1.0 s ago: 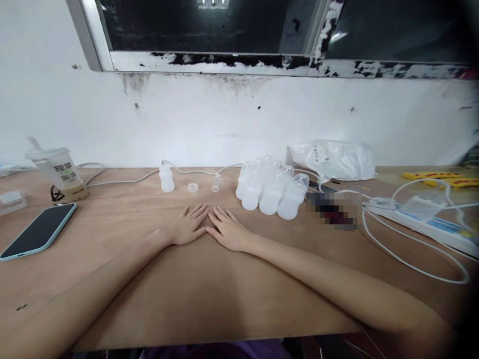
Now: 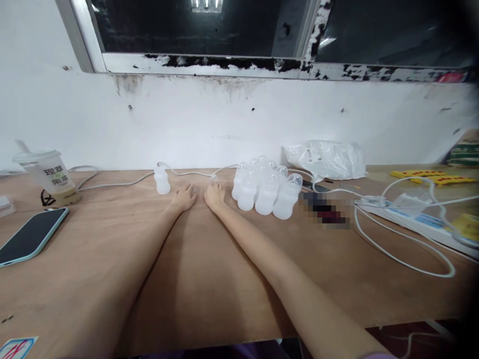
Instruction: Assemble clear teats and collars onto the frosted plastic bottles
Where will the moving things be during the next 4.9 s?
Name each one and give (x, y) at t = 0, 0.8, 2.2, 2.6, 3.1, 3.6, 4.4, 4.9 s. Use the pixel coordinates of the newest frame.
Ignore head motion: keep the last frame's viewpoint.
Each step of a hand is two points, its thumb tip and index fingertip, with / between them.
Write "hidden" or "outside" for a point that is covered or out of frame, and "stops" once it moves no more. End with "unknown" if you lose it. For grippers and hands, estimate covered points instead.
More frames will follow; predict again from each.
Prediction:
translucent screw collar: (189, 187) (201, 215) (199, 207) (203, 213) stops
clear teat: (211, 198) (212, 214) (216, 204) (207, 212) (204, 214) (211, 213) (207, 218) (206, 218)
left hand: (196, 193)/(194, 184) (205, 218)/(207, 212) (202, 213)/(200, 200) (206, 220)/(205, 207) (206, 222)/(206, 212) (207, 223)/(213, 212) (203, 217)/(205, 214) (204, 218)/(205, 214)
right hand: (207, 190)/(211, 185) (213, 217)/(215, 212) (217, 207)/(218, 201) (211, 219)/(203, 207) (211, 221)/(203, 221) (209, 218)/(206, 207) (210, 216)/(201, 213) (211, 216)/(205, 216)

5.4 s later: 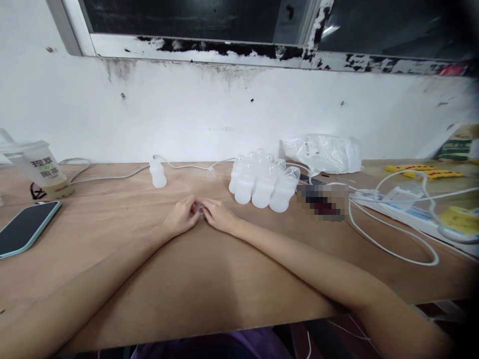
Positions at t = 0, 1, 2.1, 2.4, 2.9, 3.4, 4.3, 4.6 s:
translucent screw collar: (200, 209) (200, 210) (201, 208) (201, 208) (201, 208) (202, 208) (203, 203) (208, 198)
clear teat: (201, 211) (201, 213) (201, 210) (201, 210) (201, 211) (202, 212) (203, 206) (208, 201)
left hand: (197, 211)/(198, 208) (200, 214)/(198, 209) (200, 212)/(198, 210) (200, 213)/(198, 210) (199, 212)/(198, 209) (198, 212)/(199, 209) (197, 206)/(195, 202) (164, 180)/(146, 171)
right hand: (204, 209)/(195, 206) (206, 211)/(197, 207) (205, 209)/(197, 205) (204, 213)/(198, 207) (206, 212)/(196, 205) (205, 211)/(196, 204) (206, 206)/(199, 196) (207, 201)/(205, 189)

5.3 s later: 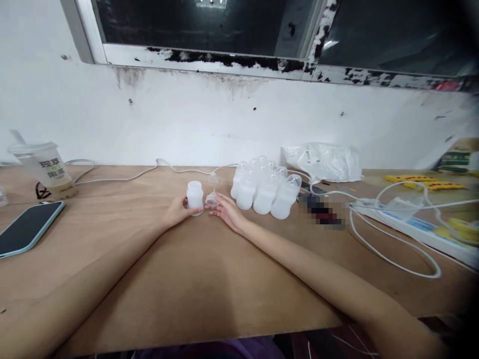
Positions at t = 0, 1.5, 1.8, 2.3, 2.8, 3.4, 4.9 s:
frosted plastic bottle: (195, 197) (195, 209) (193, 204) (191, 203) (194, 206) hidden (194, 205)
clear teat: (212, 196) (219, 206) stops
right hand: (215, 196)/(214, 196) (215, 215)/(212, 202) (214, 212)/(210, 196) (213, 210)/(212, 196) (219, 195)/(214, 212) (215, 205)/(212, 189) (212, 207)/(211, 195)

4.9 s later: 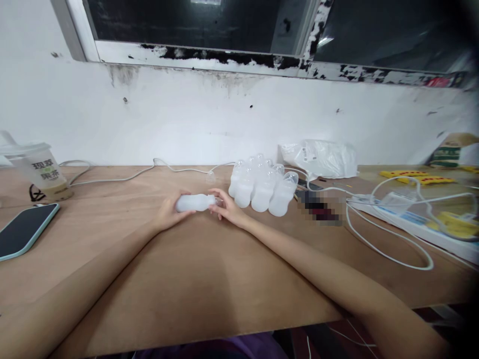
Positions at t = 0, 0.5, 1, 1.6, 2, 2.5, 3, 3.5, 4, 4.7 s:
frosted plastic bottle: (192, 203) (196, 206) (195, 205) (195, 200) (178, 188) (180, 190) (183, 195) (188, 200) (187, 201) (190, 207)
translucent screw collar: (211, 201) (214, 205) (212, 204) (212, 197) (192, 178) (195, 182) (199, 186) (205, 194) (205, 194) (209, 202)
clear teat: (217, 201) hidden hidden (219, 197) (198, 174) (202, 178) (206, 182) (212, 191) (211, 192) (216, 199)
clear dome cap: (212, 177) (212, 177) (212, 177) (212, 177) (210, 175) (208, 220) (218, 201) (217, 202) (219, 197) (220, 198)
left hand: (195, 211)/(191, 195) (192, 213)/(195, 200) (197, 214)/(193, 199) (193, 206)/(189, 194) (183, 193)/(173, 185) (186, 196)/(177, 188) (187, 199)/(182, 196) (192, 206)/(185, 199) (191, 206)/(184, 201) (194, 211)/(187, 204)
right hand: (210, 205)/(208, 193) (213, 194)/(212, 207) (212, 198)/(211, 206) (219, 187)/(210, 199) (206, 181)/(208, 168) (210, 227)/(203, 214) (224, 199)/(223, 192) (222, 201)/(218, 193) (225, 197)/(224, 191) (223, 200)/(222, 191)

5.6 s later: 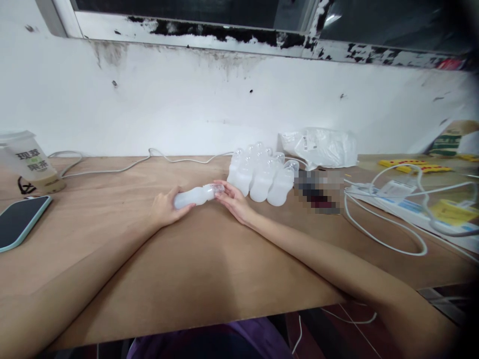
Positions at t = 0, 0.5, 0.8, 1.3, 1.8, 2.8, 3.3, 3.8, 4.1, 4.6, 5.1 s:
frosted plastic bottle: (189, 197) (190, 198) (197, 195) (205, 178) (227, 177) (229, 178) (229, 178) (229, 178) (226, 182) (176, 196) (162, 184)
translucent screw collar: (208, 191) (209, 193) (214, 187) (204, 167) (229, 166) (231, 166) (231, 166) (231, 166) (216, 169) (190, 174) (165, 179)
clear teat: (215, 189) (216, 191) (221, 185) (204, 159) (230, 157) (232, 158) (232, 158) (232, 158) (219, 174) (199, 201) (166, 177)
clear dome cap: (216, 189) (217, 190) (221, 185) (204, 158) (230, 156) (232, 157) (232, 157) (232, 157) (222, 172) (202, 201) (203, 188)
left hand: (193, 204)/(184, 195) (193, 199)/(189, 200) (201, 205)/(197, 191) (208, 185)/(207, 178) (229, 187)/(226, 180) (212, 204)/(209, 190) (185, 223)/(190, 204) (185, 222)/(190, 205) (188, 216)/(189, 198) (196, 209)/(199, 198) (175, 183)/(166, 180)
right hand: (217, 195)/(215, 183) (217, 196)/(214, 183) (218, 195)/(221, 175) (200, 235)/(183, 231) (204, 236)/(190, 234) (205, 235)/(188, 227) unknown

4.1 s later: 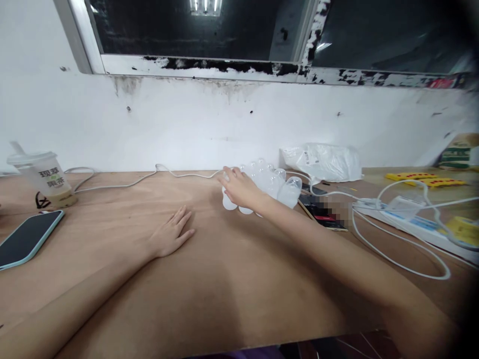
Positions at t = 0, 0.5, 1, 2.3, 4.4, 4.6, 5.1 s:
frosted plastic bottle: (229, 198) (181, 212) (167, 200) (189, 215) (159, 182) stops
translucent screw collar: (219, 185) (195, 190) (170, 195) (200, 215) (195, 215) (197, 214) (193, 202)
clear teat: (223, 190) (203, 216) (171, 193) (206, 216) (194, 213) (195, 211) (193, 202)
clear dome cap: (225, 189) (206, 217) (207, 203) (217, 191) stops
left hand: (192, 232)/(192, 213) (200, 225)/(202, 213) (180, 199)/(171, 195) (191, 224)/(194, 211) (172, 189)/(160, 182) (173, 198)/(152, 192) (202, 208)/(197, 201)
right hand: (226, 188)/(219, 179) (197, 226)/(199, 212) (204, 203)/(205, 198) (200, 224)/(198, 214) (193, 220)/(195, 210) (196, 212)/(197, 211) (195, 198)/(197, 203)

